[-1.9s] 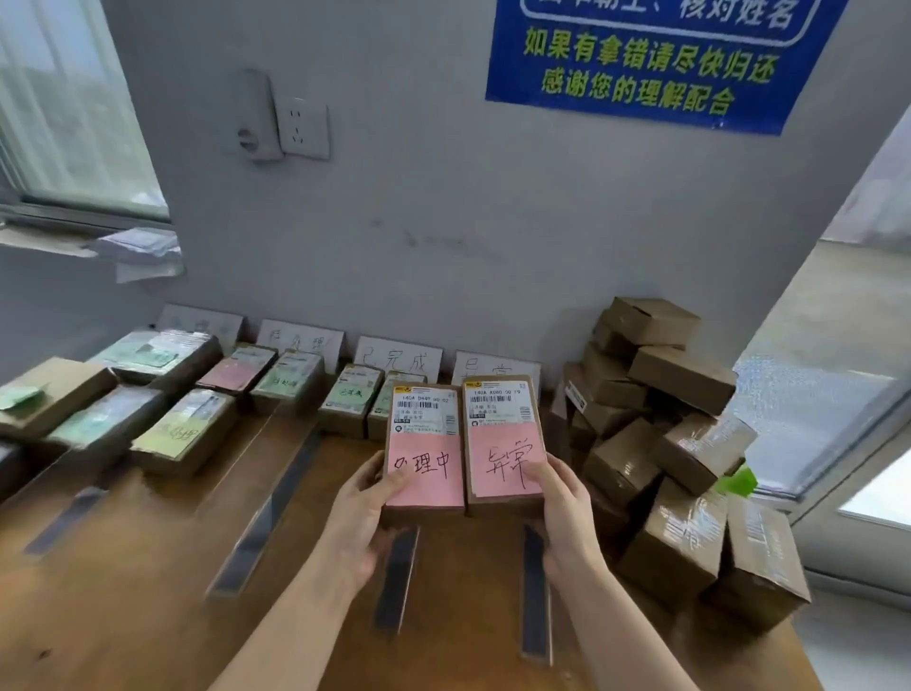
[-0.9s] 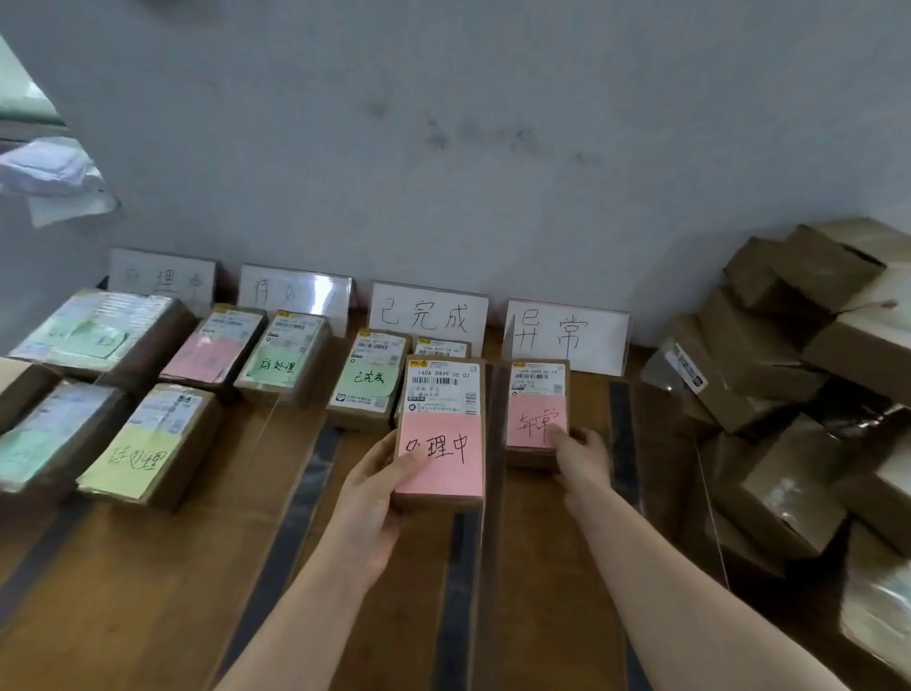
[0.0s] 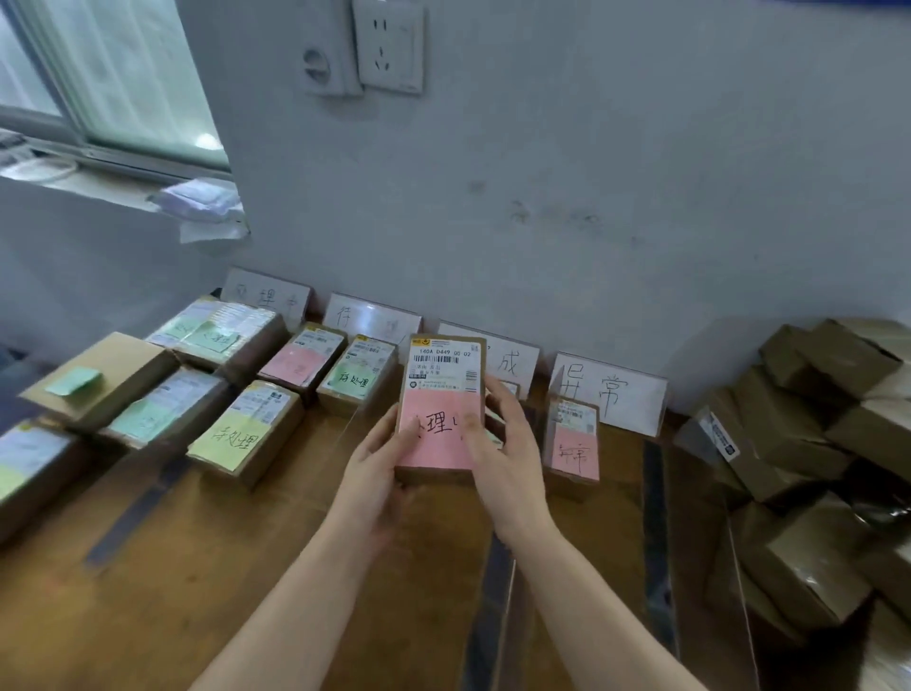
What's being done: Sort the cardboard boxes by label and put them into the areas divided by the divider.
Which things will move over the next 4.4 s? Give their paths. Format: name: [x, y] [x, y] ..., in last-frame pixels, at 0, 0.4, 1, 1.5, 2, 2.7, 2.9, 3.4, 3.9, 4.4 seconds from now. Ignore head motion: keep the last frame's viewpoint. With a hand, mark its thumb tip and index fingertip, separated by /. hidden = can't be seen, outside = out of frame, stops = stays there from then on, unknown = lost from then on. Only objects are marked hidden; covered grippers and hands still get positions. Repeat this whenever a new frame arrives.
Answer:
cardboard box with pink 处理中 note: [441, 406] [259, 415] [62, 442] [29, 474] [86, 503] [72, 499] [82, 507] [82, 507] [82, 507] hidden
left hand: [423, 429]/[419, 406] [194, 433]/[228, 418] outside outside outside/[9, 487] outside/[9, 480] outside/[25, 450] [90, 475]/[139, 445] [353, 626]/[395, 568] outside/[758, 660]
right hand: [463, 402]/[487, 368] [246, 427]/[297, 387] [10, 454]/[72, 418] outside/[49, 451] [38, 506]/[91, 495] [14, 511]/[69, 467] outside/[48, 448] [126, 541]/[202, 499] outside outside

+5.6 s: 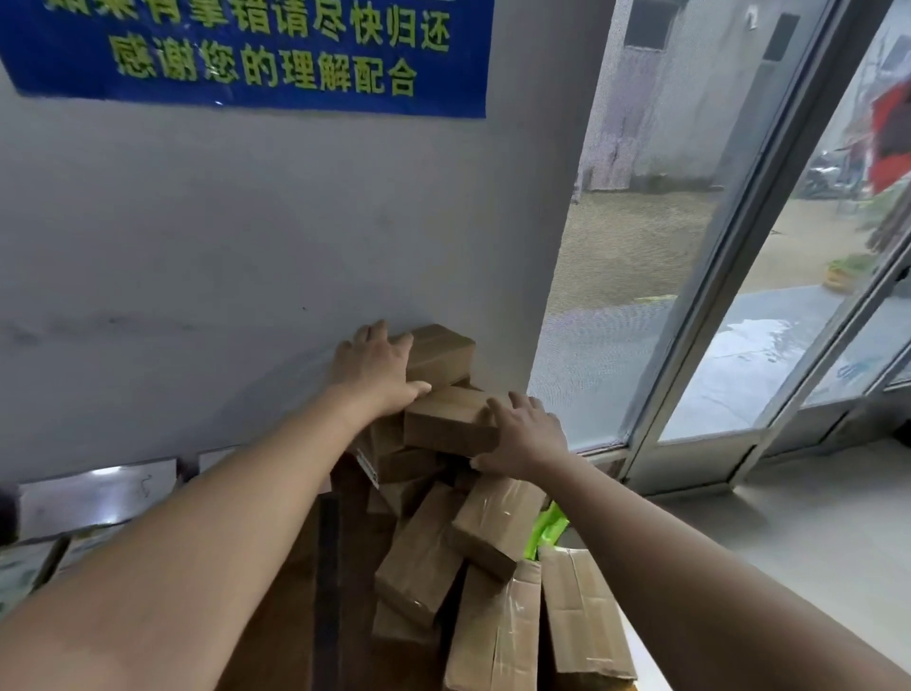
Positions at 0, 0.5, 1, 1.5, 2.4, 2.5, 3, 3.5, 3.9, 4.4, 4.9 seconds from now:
cardboard box with pink 已完成 note: [427, 356] [426, 360] [361, 360] [334, 400] [187, 425] [158, 436] [96, 554] outside outside outside outside
cardboard box with pink 待处理 note: [453, 422] [452, 419] [461, 380] [422, 401] [350, 452] [340, 455] [316, 556] [261, 623] outside outside outside
left hand: [431, 381]/[407, 331] [432, 369]/[404, 336] [314, 364]/[353, 384] [257, 448]/[279, 414] [163, 507]/[108, 430] [150, 521]/[89, 460] [16, 682]/outside outside outside outside outside
right hand: [470, 460]/[489, 403] [465, 448]/[485, 392] [478, 392]/[462, 409] [396, 433]/[387, 425] [322, 521]/[345, 491] [312, 526]/[338, 492] [275, 669]/[317, 617] outside/[269, 678] outside outside outside

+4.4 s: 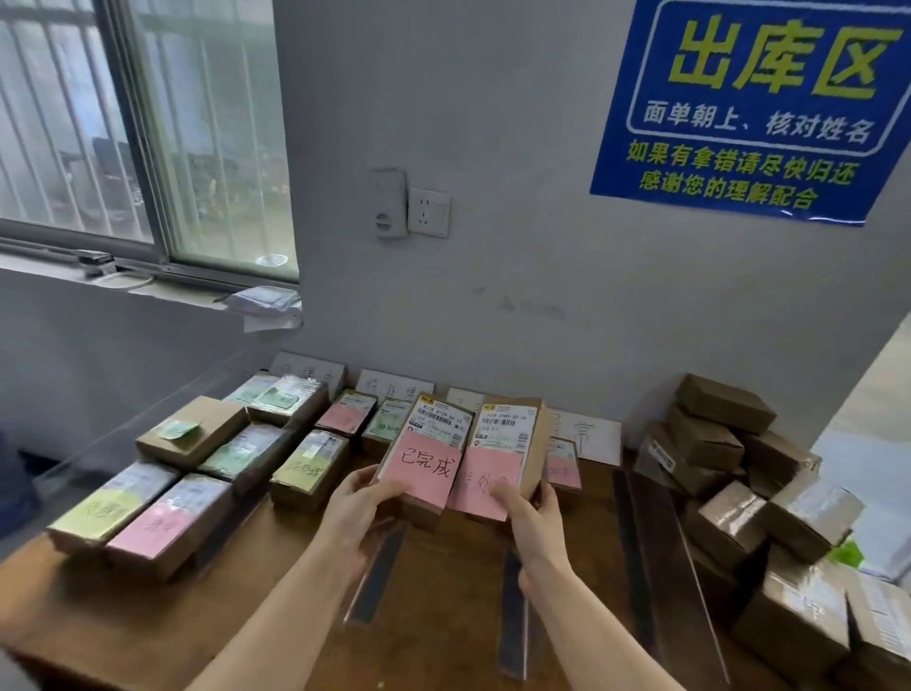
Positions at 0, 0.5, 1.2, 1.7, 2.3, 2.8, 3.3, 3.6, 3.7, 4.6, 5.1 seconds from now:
cardboard box with pink 已完成 note: [426, 454] [413, 462] [435, 494] [431, 497] [433, 490] [431, 489] [425, 502] stops
cardboard box with pink 待处理 note: [501, 457] [485, 469] [511, 458] [504, 462] [500, 464] [496, 467] [466, 442] [410, 432] [385, 430] [236, 433] [302, 420]
left hand: [412, 489]/[394, 474] [404, 488]/[385, 478] [431, 509]/[407, 512] [414, 516]/[393, 509] [456, 532]/[413, 491] [449, 522]/[416, 488] [447, 450]/[443, 436] [391, 451]/[386, 425] [366, 449]/[360, 426] [193, 445]/[197, 424] [257, 427]/[262, 410]
right hand: [487, 487]/[521, 473] [471, 486]/[505, 490] [510, 466]/[533, 471] [507, 466]/[528, 470] [502, 467]/[523, 470] [499, 470]/[519, 473] [474, 451]/[486, 450] [417, 441]/[434, 433] [396, 442]/[410, 433] [221, 445]/[232, 439] [291, 429]/[305, 427]

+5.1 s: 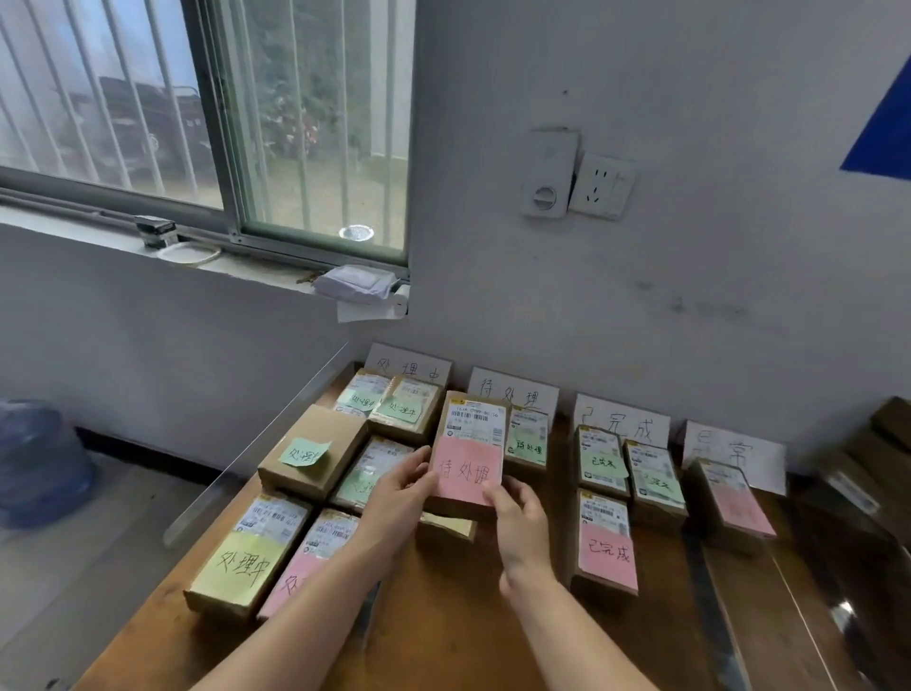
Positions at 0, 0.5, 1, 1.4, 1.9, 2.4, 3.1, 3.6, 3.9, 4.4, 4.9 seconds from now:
cardboard box with pink 待处理 note: [468, 454] [505, 483] [509, 508] [513, 510] [517, 501] stops
left hand: [439, 476]/[432, 447] [445, 540]/[453, 502] [450, 543]/[459, 498] [456, 543]/[463, 511] [493, 501]/[499, 480] [664, 514]/[664, 494] outside outside outside outside outside
right hand: [484, 480]/[492, 473] [525, 501]/[536, 493] [530, 527]/[543, 524] [534, 532]/[548, 520] [546, 493]/[567, 464] [778, 583]/[793, 539] outside outside outside outside outside

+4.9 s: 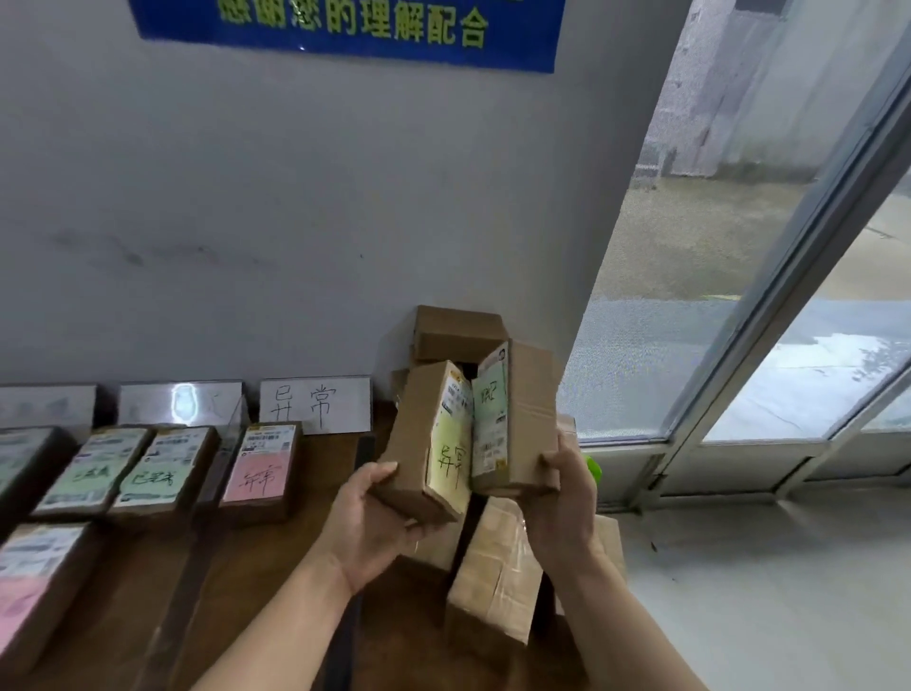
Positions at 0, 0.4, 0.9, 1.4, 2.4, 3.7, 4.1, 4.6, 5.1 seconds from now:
cardboard box with yellow 异常 note: [428, 440] [385, 470] [212, 472] [60, 597] [86, 573] [328, 480] [327, 468] stops
cardboard box with green 已完成 note: [514, 417] [461, 434] [335, 509] [162, 649] [156, 609] [367, 451] [366, 450] [318, 442] [181, 492]
left hand: [411, 462]/[425, 451] [403, 523]/[390, 473] [172, 529]/[188, 502] outside/[8, 631] [77, 637]/[36, 593] [314, 503]/[303, 508] [322, 503]/[308, 503] [289, 463]/[295, 461] [175, 536]/[155, 489]
right hand: [539, 456]/[521, 419] [472, 473]/[471, 443] [377, 504]/[368, 464] [143, 650]/[237, 534] [194, 615]/[278, 469] [387, 456]/[420, 451] [385, 459]/[418, 452] [337, 461]/[372, 451] [208, 516]/[245, 500]

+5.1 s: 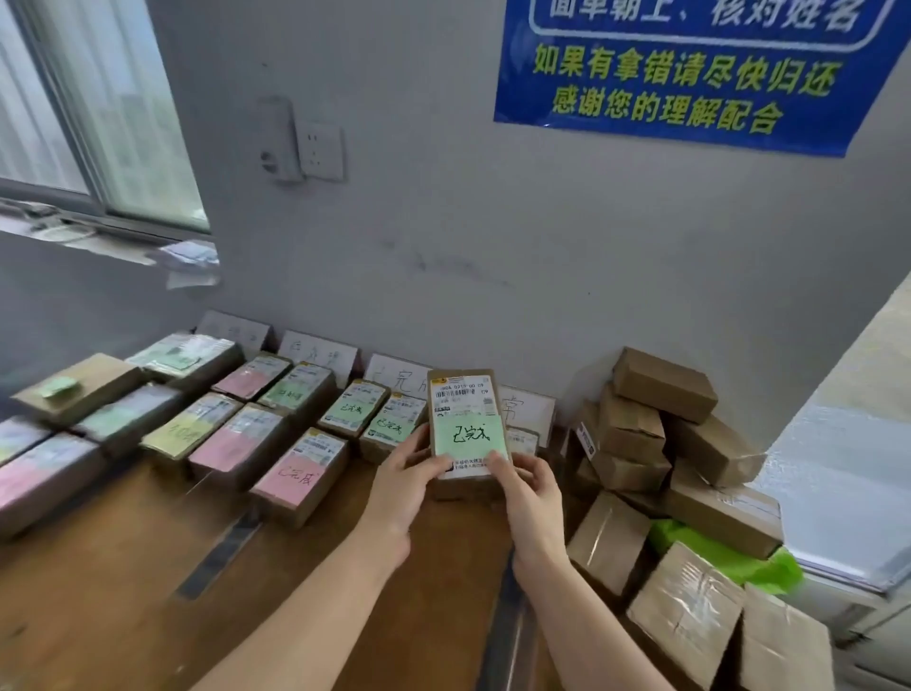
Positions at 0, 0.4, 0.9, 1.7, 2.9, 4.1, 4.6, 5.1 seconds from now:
cardboard box with green 已完成 note: [467, 430] [388, 434] [328, 443] [360, 491] stops
left hand: [453, 460]/[441, 424] [364, 469]/[360, 433] [276, 448]/[291, 430] [278, 503]/[303, 487] [299, 472]/[321, 454] [672, 607]/[674, 571] [732, 665]/[699, 575] [712, 667]/[683, 556]
right hand: [484, 452]/[499, 453] [392, 460]/[415, 457] [318, 464]/[348, 460] [357, 509]/[383, 509] [358, 514]/[392, 481] outside/[825, 678] [738, 674]/[783, 652] [738, 667]/[803, 637]

